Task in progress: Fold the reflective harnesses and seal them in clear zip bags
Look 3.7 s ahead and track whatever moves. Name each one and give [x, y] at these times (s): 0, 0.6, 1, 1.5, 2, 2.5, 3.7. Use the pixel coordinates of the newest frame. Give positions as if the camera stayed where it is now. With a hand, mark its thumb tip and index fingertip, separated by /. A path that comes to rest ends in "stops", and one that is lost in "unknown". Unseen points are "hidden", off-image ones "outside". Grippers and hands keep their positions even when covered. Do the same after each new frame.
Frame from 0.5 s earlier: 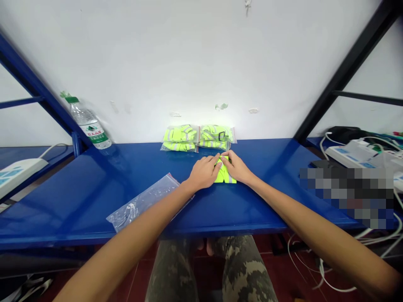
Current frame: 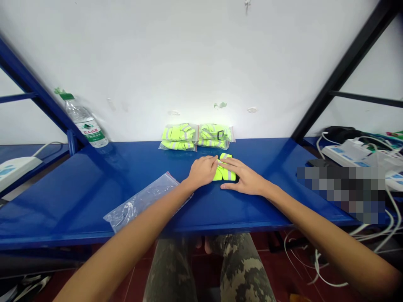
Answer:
neon yellow reflective harness: [222, 169] [221, 163] [219, 163] stops
left hand: [218, 161]/[219, 158] [220, 156]/[215, 164] [216, 151]/[211, 162] [214, 151]/[212, 156] [216, 151]/[214, 156] [214, 147]/[213, 143] [200, 139]/[199, 144]
right hand: [221, 188]/[216, 164] [226, 160]/[232, 166] [223, 154]/[222, 155] [217, 168]/[221, 155] [216, 167]/[220, 158] [216, 164]/[220, 156] [216, 161]/[220, 153]

